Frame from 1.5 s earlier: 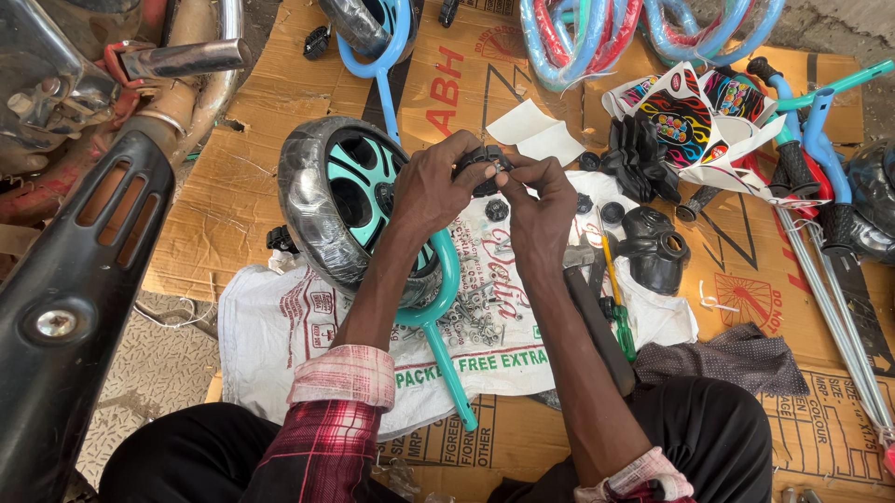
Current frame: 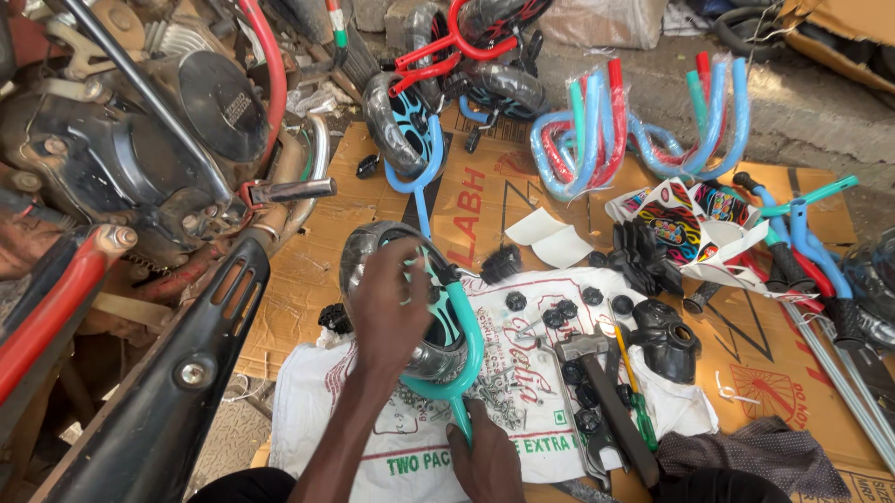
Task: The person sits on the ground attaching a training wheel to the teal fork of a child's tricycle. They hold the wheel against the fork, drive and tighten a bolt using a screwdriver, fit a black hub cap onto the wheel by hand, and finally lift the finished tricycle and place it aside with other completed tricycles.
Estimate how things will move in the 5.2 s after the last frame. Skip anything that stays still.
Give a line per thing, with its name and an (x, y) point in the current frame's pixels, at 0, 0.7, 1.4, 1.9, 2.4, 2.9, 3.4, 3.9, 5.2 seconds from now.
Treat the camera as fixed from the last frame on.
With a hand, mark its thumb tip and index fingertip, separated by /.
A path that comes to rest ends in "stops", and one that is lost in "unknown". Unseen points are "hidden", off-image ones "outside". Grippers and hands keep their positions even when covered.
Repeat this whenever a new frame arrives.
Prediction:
teal tricycle fork with wheel and pedals: (427, 321) (520, 232) (526, 121) (519, 125) (519, 125) (519, 125) (519, 125) (522, 118) (417, 51)
left hand: (420, 268)/(414, 251) (395, 304)/(383, 300) (425, 374)/(405, 342) (428, 375)/(407, 342) (415, 370)/(404, 352) (420, 373)/(404, 352) (424, 362)/(408, 336) (414, 333)/(398, 323) (421, 342)/(401, 323)
right hand: (452, 428)/(464, 412) (511, 341)/(512, 345) (480, 177)/(494, 181) (491, 204)/(490, 204) (471, 204)/(464, 192) (475, 202)/(479, 196) (493, 351)/(488, 342) (485, 182)/(493, 186) (412, 133)/(432, 91)

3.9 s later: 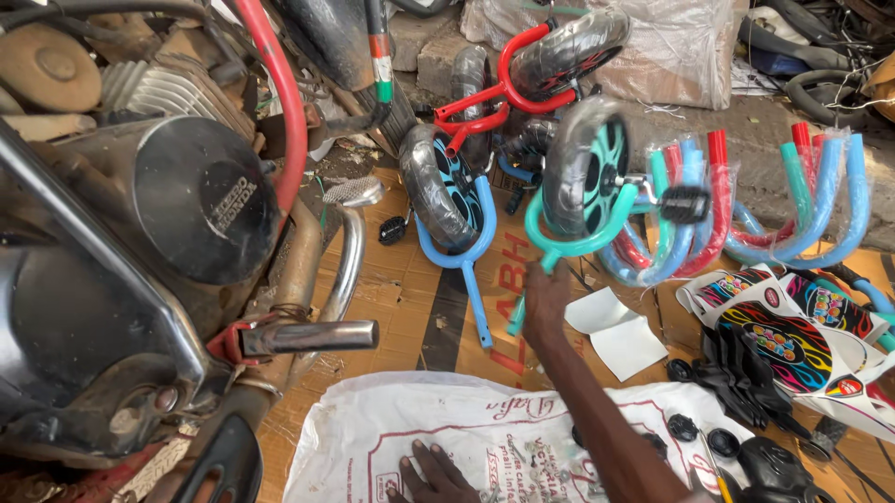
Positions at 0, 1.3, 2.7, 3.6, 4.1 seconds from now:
teal tricycle fork with wheel and pedals: (585, 189) (464, 104) (546, 248) (567, 186) (455, 73)
left hand: (437, 440)/(419, 426) (446, 452)/(423, 426) (454, 486)/(426, 419) (457, 473)/(432, 431) (467, 466)/(438, 430)
right hand: (530, 256)/(538, 259) (448, 195)/(476, 148) (591, 459)/(592, 445) (559, 308)/(553, 292) (457, 156)/(460, 136)

